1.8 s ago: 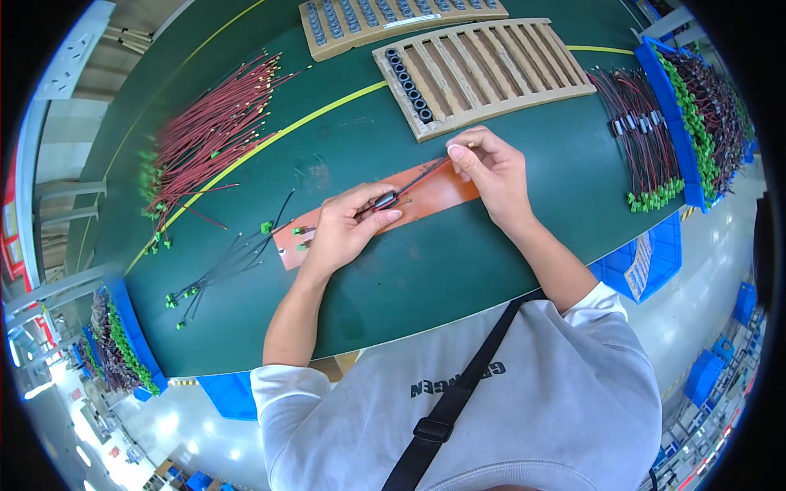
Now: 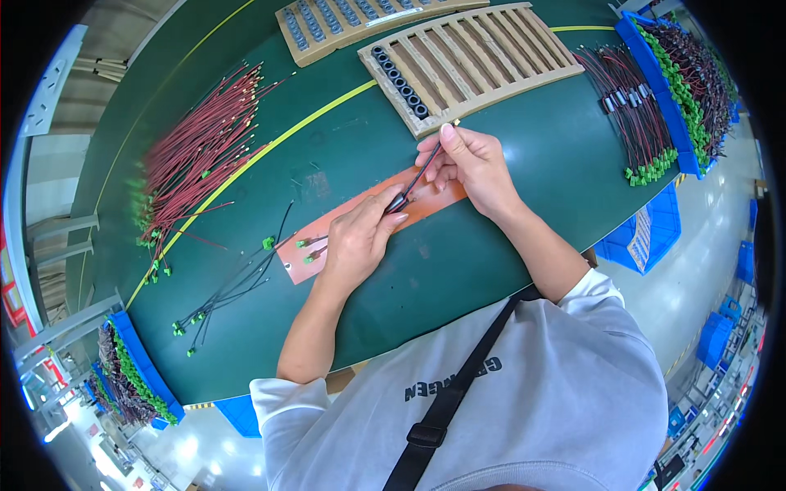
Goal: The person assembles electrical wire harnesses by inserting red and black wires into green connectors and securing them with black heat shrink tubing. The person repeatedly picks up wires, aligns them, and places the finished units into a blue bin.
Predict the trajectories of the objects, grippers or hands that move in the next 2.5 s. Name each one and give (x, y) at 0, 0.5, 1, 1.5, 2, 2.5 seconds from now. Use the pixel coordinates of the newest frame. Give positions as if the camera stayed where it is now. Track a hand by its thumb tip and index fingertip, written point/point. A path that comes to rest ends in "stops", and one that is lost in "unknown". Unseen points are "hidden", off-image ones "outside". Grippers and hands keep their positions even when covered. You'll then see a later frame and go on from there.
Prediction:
red and black wire harness with black sleeve and green connectors: (397, 203) (393, 199) (387, 198) (395, 178) (658, 92) (640, 91)
left hand: (401, 213)/(398, 187) (400, 205)/(394, 186) (398, 204)/(390, 187) (370, 242)/(356, 212) (445, 272)/(465, 270) (442, 258)/(456, 249)
right hand: (444, 127)/(421, 149) (447, 128)/(428, 156) (408, 165)/(391, 169) (427, 137)/(403, 157) (665, 92)/(656, 69) (644, 86)/(646, 81)

